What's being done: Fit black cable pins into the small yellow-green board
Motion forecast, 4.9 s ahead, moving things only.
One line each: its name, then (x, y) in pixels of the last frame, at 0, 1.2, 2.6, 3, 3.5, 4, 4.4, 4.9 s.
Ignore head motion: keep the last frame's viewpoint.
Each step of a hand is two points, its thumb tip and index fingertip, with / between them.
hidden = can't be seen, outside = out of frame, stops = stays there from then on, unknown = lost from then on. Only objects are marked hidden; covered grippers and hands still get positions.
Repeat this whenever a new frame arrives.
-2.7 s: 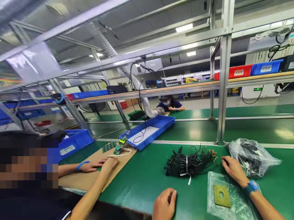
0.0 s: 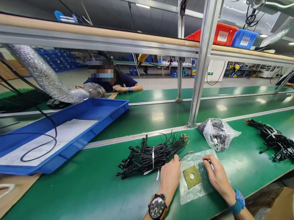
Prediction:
black cable with stripped wire ends: (185, 155) (187, 170) (184, 164) stops
small black plastic grommet: (209, 161) hidden (193, 153) (191, 160) (191, 160) (191, 159) (191, 160) (189, 163)
left hand: (178, 163)/(178, 163) (181, 171)/(183, 177) (192, 166)/(189, 159) (187, 161)/(189, 164) (187, 162)/(190, 165) (186, 162)/(189, 167) (187, 166)/(188, 160) (184, 165)/(185, 170)
right hand: (205, 161)/(202, 161) (193, 164)/(192, 167) (193, 153)/(191, 153) (192, 160)/(190, 160) (192, 160)/(190, 160) (192, 160)/(190, 160) (192, 161)/(189, 161) (191, 165)/(189, 165)

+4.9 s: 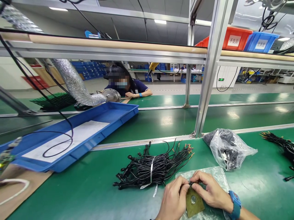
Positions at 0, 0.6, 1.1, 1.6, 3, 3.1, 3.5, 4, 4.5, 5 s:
black cable with stripped wire ends: (185, 185) (185, 186) (184, 188) (183, 187) (188, 181) (188, 181) (190, 178) (188, 196) (185, 219) (185, 219)
small black plastic grommet: (191, 183) (189, 186) (189, 186) hidden hidden hidden (191, 184) (187, 199) (182, 219) (182, 219)
right hand: (193, 186)/(191, 186) (192, 188)/(189, 190) (192, 190)/(191, 192) (190, 186)/(189, 188) (190, 189)/(190, 191) (190, 189)/(189, 191) (191, 188)/(189, 182) (222, 155)/(222, 157) (224, 152)/(223, 150) (210, 158)/(209, 155)

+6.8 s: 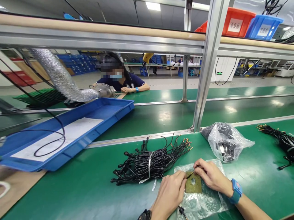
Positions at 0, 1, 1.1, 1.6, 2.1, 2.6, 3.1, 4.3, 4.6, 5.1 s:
black cable with stripped wire ends: (189, 177) (188, 178) (188, 178) (187, 178) (187, 175) (187, 184) (184, 179) (182, 182) (182, 178) (183, 180)
small black plastic grommet: hidden hidden hidden hidden (205, 159) (195, 170) (195, 174) (193, 176) (194, 173) (189, 178)
left hand: (183, 179)/(185, 185) (182, 178)/(181, 184) (182, 179)/(182, 183) (181, 179)/(182, 182) (185, 176)/(186, 178) (193, 185)/(193, 185) (188, 178)/(191, 185) (186, 179)/(188, 187) (184, 178)/(184, 182) (185, 179)/(184, 188)
right hand: (195, 169)/(194, 172) (193, 174)/(192, 176) (193, 177)/(192, 178) (193, 177)/(192, 179) (201, 160)/(198, 161) (195, 172)/(192, 170) (196, 176)/(193, 175) (193, 179)/(190, 179) (194, 177)/(193, 176) (192, 181)/(191, 183)

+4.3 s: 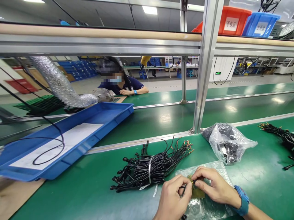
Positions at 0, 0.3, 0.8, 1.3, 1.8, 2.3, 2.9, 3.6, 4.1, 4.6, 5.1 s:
black cable with stripped wire ends: (184, 186) (183, 182) (185, 184) (185, 183) (185, 183) (186, 184) (185, 184) (185, 182) (185, 180) (185, 182) (177, 190)
small black plastic grommet: (195, 180) (196, 177) (191, 182) hidden hidden hidden hidden (189, 182) (189, 182) (189, 182) (189, 194)
left hand: (188, 183)/(190, 191) (186, 183)/(186, 186) (187, 183)/(187, 192) (186, 182)/(186, 191) (185, 182)/(185, 190) (186, 183)/(186, 191) (187, 182)/(185, 192) (185, 180)/(185, 187) (186, 178)/(186, 185) (185, 180)/(185, 188) (184, 187)/(184, 197)
right hand: (195, 183)/(192, 183) (196, 181)/(195, 180) (194, 185)/(193, 188) (193, 186)/(192, 189) (193, 184)/(192, 187) (192, 184)/(190, 189) (192, 187)/(192, 189) (192, 186)/(193, 188) (190, 183)/(189, 185) (191, 185)/(191, 187) (213, 159)/(209, 159)

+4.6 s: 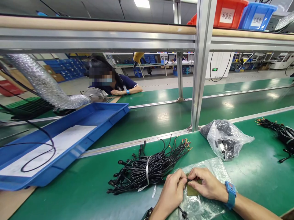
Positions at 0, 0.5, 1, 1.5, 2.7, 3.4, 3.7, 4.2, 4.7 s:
black cable with stripped wire ends: (184, 180) (174, 193) (183, 212) stops
small black plastic grommet: (188, 180) (188, 192) (188, 207) stops
left hand: (184, 178)/(184, 187) (183, 186)/(184, 196) (174, 173)/(179, 173) (175, 172)/(175, 166) (183, 184)/(186, 187) (179, 180)/(182, 186) stops
right hand: (190, 183)/(190, 185) (211, 157)/(208, 156) (219, 149)/(219, 149) (219, 148)/(217, 145) (203, 165)/(200, 165) (195, 180)/(192, 181) (196, 178)/(192, 179) (196, 179)/(192, 181) (195, 180)/(193, 183)

